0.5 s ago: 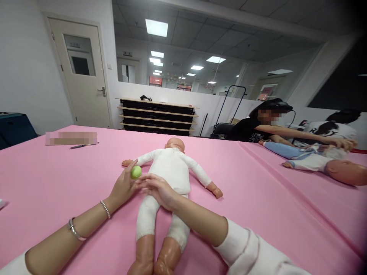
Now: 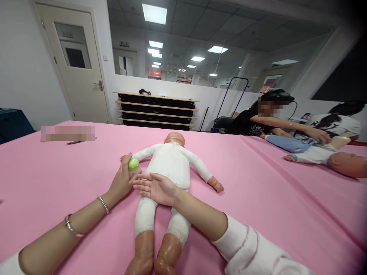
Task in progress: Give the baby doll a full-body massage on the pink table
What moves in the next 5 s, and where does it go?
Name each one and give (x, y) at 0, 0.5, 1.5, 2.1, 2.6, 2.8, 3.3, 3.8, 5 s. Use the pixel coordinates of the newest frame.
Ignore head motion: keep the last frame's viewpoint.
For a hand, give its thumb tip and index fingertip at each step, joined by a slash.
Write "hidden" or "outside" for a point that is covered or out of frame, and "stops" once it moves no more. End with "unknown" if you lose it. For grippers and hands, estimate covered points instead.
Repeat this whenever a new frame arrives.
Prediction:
small clear bottle with green cap: (133, 169) (137, 172) (129, 168) (124, 166) (125, 169) stops
left hand: (138, 171)/(131, 154) (138, 175)/(136, 161) (135, 169)/(127, 152) (132, 169)/(131, 156) (149, 191)/(159, 178) (149, 190)/(160, 178) (149, 189)/(160, 178) (152, 190)/(165, 183) (163, 175)/(170, 165)
right hand: (148, 174)/(137, 177) (150, 170)/(136, 179) (146, 176)/(138, 183) (145, 178)/(137, 183) (157, 165)/(136, 172) (164, 163)/(140, 167) (159, 164)/(142, 171) (158, 182)/(150, 175) (177, 175)/(168, 167)

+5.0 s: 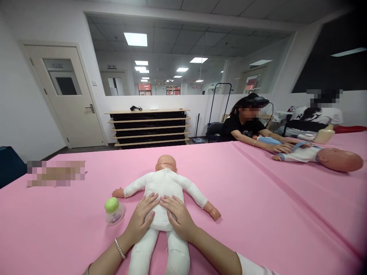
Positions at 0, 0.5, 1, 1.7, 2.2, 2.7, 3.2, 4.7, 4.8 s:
left hand: (154, 212)/(160, 199) (153, 212)/(160, 200) (154, 206)/(161, 197) (150, 205)/(158, 194) (150, 205)/(158, 195) (149, 207)/(157, 196) (153, 219)/(163, 206) (145, 207)/(151, 206) (143, 208)/(149, 208)
right hand: (168, 211)/(158, 203) (168, 212)/(158, 204) (166, 211)/(156, 201) (173, 207)/(169, 192) (173, 207)/(170, 192) (174, 208)/(169, 193) (170, 219)/(160, 209) (177, 208)/(172, 207) (181, 204)/(176, 205)

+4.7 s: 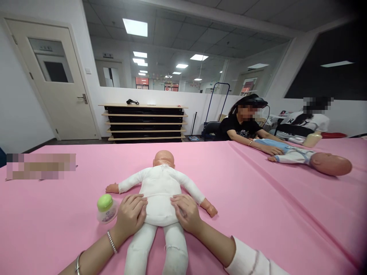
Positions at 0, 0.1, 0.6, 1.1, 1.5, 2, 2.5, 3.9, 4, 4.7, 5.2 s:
left hand: (142, 205)/(148, 205) (140, 206)/(146, 206) (151, 213)/(160, 201) (143, 206)/(148, 203) (160, 192)/(166, 181) (152, 199)/(157, 185) (145, 178)/(145, 179) (159, 175)/(153, 175) (156, 173)/(153, 175) (154, 175)/(154, 172) (153, 173)/(154, 172)
right hand: (176, 206)/(171, 205) (180, 203)/(175, 204) (166, 221)/(158, 206) (176, 206)/(171, 201) (161, 195)/(154, 182) (168, 203)/(163, 187) (174, 178)/(174, 175) (162, 175)/(170, 175) (164, 173)/(170, 175) (168, 172)/(170, 176) (156, 204)/(151, 189)

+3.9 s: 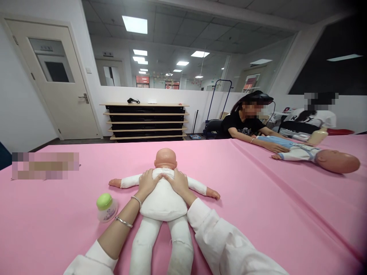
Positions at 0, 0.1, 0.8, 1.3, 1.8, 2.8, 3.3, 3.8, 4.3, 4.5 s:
left hand: (161, 174)/(156, 174) (159, 172)/(155, 174) (157, 173)/(157, 171) (155, 172)/(156, 171) (155, 173)/(156, 171) (155, 172)/(156, 171) (155, 173)/(157, 170) (175, 194)/(182, 187) (158, 188)/(160, 178) (168, 200)/(172, 187)
right hand: (164, 174)/(172, 174) (167, 172)/(172, 174) (171, 171)/(172, 175) (159, 203)/(154, 188) (158, 193)/(149, 191) (162, 191)/(153, 185) (171, 210)/(164, 197) (172, 207)/(165, 195) (174, 204)/(171, 192) (173, 206)/(169, 194)

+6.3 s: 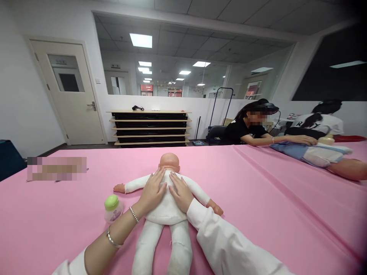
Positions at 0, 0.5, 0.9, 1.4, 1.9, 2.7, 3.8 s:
left hand: (165, 184)/(166, 172) (151, 186)/(151, 178) (143, 183)/(140, 177) (149, 184)/(150, 179) (140, 182)/(141, 175) (145, 185)/(144, 182) (143, 186)/(143, 181)
right hand: (170, 189)/(167, 176) (182, 189)/(183, 178) (193, 189)/(196, 181) (191, 189)/(190, 181) (192, 188)/(194, 180) (193, 188)/(197, 186) (192, 189)/(192, 180)

